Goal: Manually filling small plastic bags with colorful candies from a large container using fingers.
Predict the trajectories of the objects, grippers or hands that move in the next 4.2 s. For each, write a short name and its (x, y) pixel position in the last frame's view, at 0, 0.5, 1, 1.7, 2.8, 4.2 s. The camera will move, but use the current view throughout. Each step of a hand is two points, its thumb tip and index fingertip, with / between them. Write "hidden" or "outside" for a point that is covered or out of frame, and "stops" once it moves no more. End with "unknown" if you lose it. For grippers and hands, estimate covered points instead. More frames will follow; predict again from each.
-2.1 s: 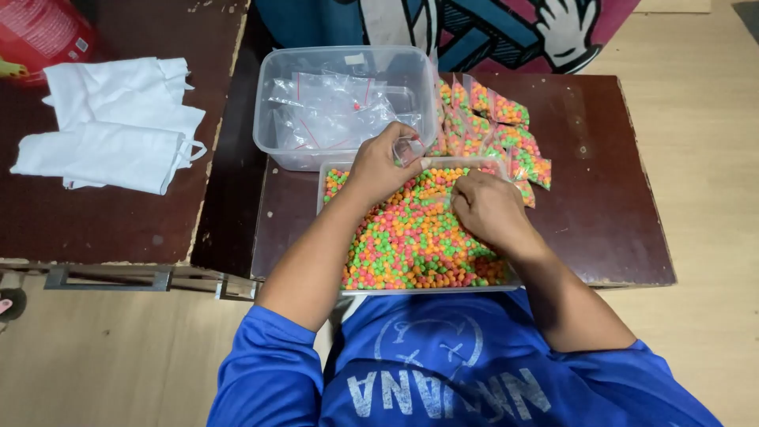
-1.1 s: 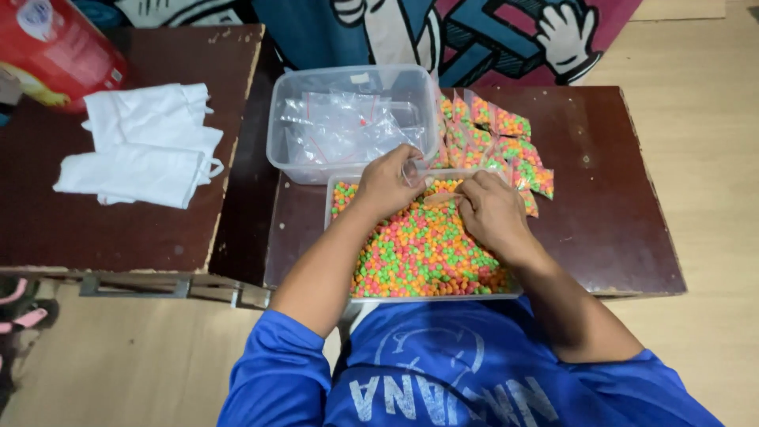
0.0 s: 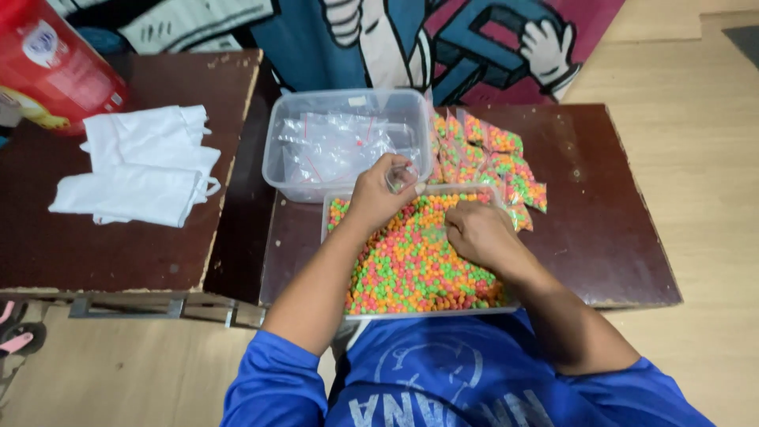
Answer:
small clear zip bag: (401, 178) (408, 186) (411, 188) (413, 191) (407, 184) (406, 184)
small clear plastic scoop: (436, 234) (441, 223) (436, 234) (450, 217) (425, 240) (434, 238)
left hand: (423, 189)/(410, 167) (428, 201)/(417, 175) (430, 204)/(419, 178) (430, 209)/(419, 181) (429, 198)/(415, 174) (427, 200)/(416, 173)
right hand: (449, 228)/(454, 229) (458, 217)/(463, 216) (454, 223)/(463, 224) (469, 207)/(471, 210) (442, 236)/(450, 230) (444, 228)/(450, 230)

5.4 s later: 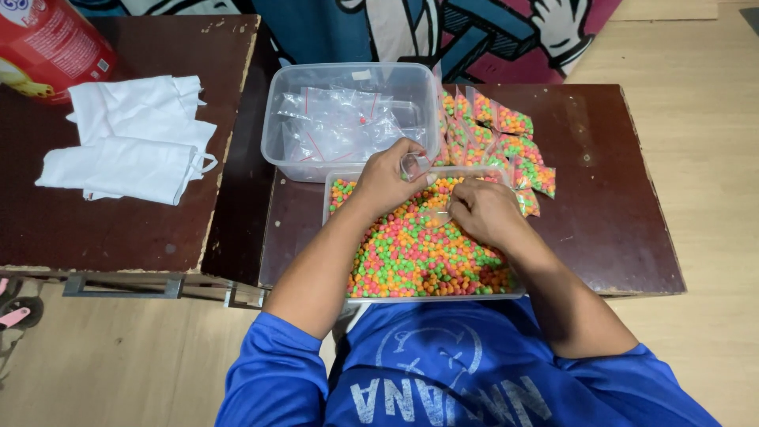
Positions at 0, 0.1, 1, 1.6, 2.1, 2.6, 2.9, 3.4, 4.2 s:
small clear plastic scoop: (438, 216) (436, 219) (451, 185) (448, 187) (439, 194) (431, 238) (433, 203) (444, 189) (427, 199)
right hand: (453, 205)/(460, 207) (451, 206)/(458, 207) (478, 176)/(480, 178) (468, 197)/(470, 190) (454, 198)/(454, 195) (444, 227)/(452, 225) (452, 199)/(456, 196) (458, 195)/(450, 187) (451, 199)/(447, 193)

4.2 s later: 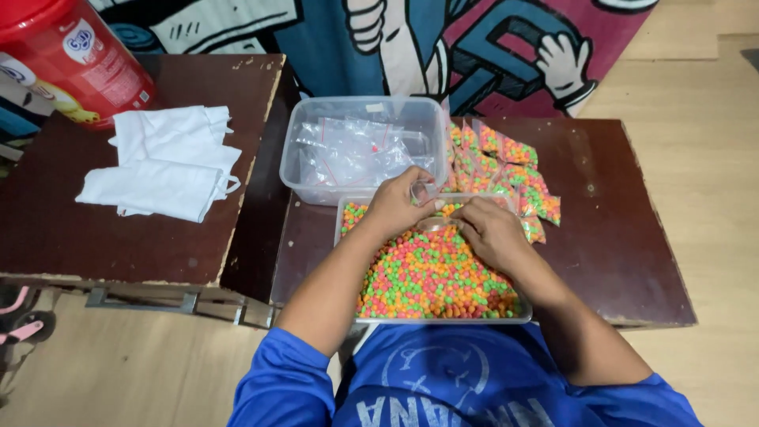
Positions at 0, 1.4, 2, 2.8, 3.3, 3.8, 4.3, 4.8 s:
small clear plastic scoop: (435, 223) (444, 250) (442, 193) (443, 265) (438, 235) (448, 231) (444, 239) (446, 251)
right hand: (458, 224)/(454, 218) (457, 238)/(464, 238) (461, 182)/(473, 187) (447, 257)/(456, 256) (451, 238)/(453, 232) (463, 237)/(466, 236) (462, 238)/(467, 237) (461, 242)/(471, 243)

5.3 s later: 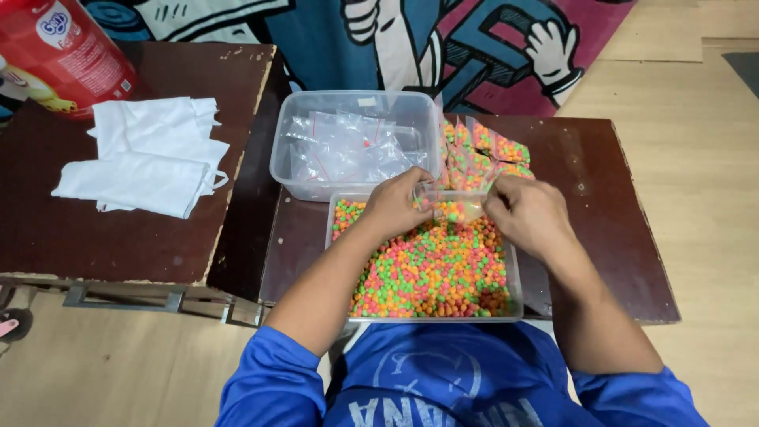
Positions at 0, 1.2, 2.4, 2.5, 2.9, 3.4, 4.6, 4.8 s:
small clear zip bag: (423, 197) (414, 189) (421, 199) (424, 199) (428, 199) (423, 196) (436, 209) (439, 208)
small clear plastic scoop: (460, 210) (456, 208) (460, 207) (456, 199) (445, 194) (467, 182) hidden hidden
left hand: (437, 214)/(429, 184) (439, 204)/(425, 175) (438, 219)/(429, 187) (441, 222)/(433, 184) (437, 220)/(432, 184) (440, 216)/(430, 181) (447, 230)/(455, 189) (446, 233)/(454, 190)
right hand: (487, 203)/(496, 204) (478, 216)/(481, 210) (489, 200)/(499, 204) (481, 190)/(493, 193) (462, 185)/(479, 186) (490, 179)/(505, 183) (450, 192)/(453, 189) (449, 185)/(453, 185)

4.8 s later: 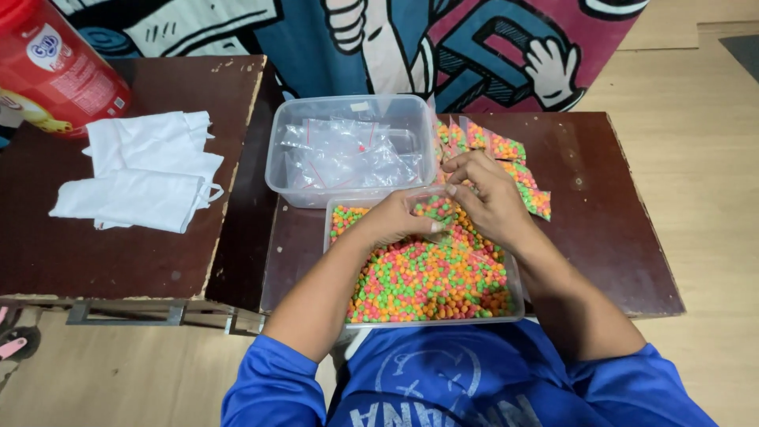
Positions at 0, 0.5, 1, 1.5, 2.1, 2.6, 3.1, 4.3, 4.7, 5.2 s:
small clear zip bag: (436, 209) (429, 209) (433, 208) (435, 213) (431, 209) (436, 213) (431, 206) (432, 209) (430, 204) (416, 191)
left hand: (444, 233)/(451, 190) (447, 230)/(447, 193) (427, 196)/(427, 199) (441, 210)/(440, 209) (435, 218)/(418, 214) (445, 210)/(433, 217) (430, 206)/(414, 209) (447, 244)/(442, 195) (449, 231)/(437, 195) (439, 214)/(425, 179)
right hand: (445, 185)/(449, 186) (444, 192)/(443, 193) (450, 190)/(451, 192) (448, 190)/(452, 178) (436, 203)/(438, 201) (442, 199)/(438, 198) (441, 204)/(441, 205) (425, 234)/(427, 224) (437, 222)/(433, 204) (452, 245)/(457, 241)

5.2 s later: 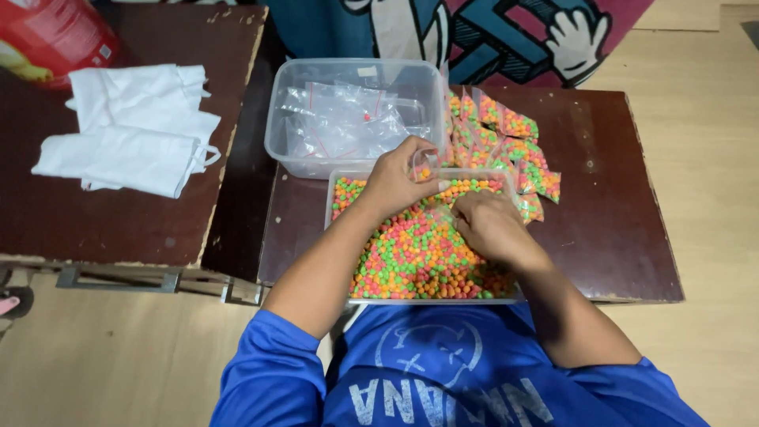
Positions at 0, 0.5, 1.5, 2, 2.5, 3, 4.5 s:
right hand: (456, 224)/(461, 220) (458, 212)/(457, 209) (455, 214)/(451, 213) (457, 210)/(453, 206) (455, 219)/(463, 220) (457, 222)/(462, 222) (451, 225)/(457, 225)

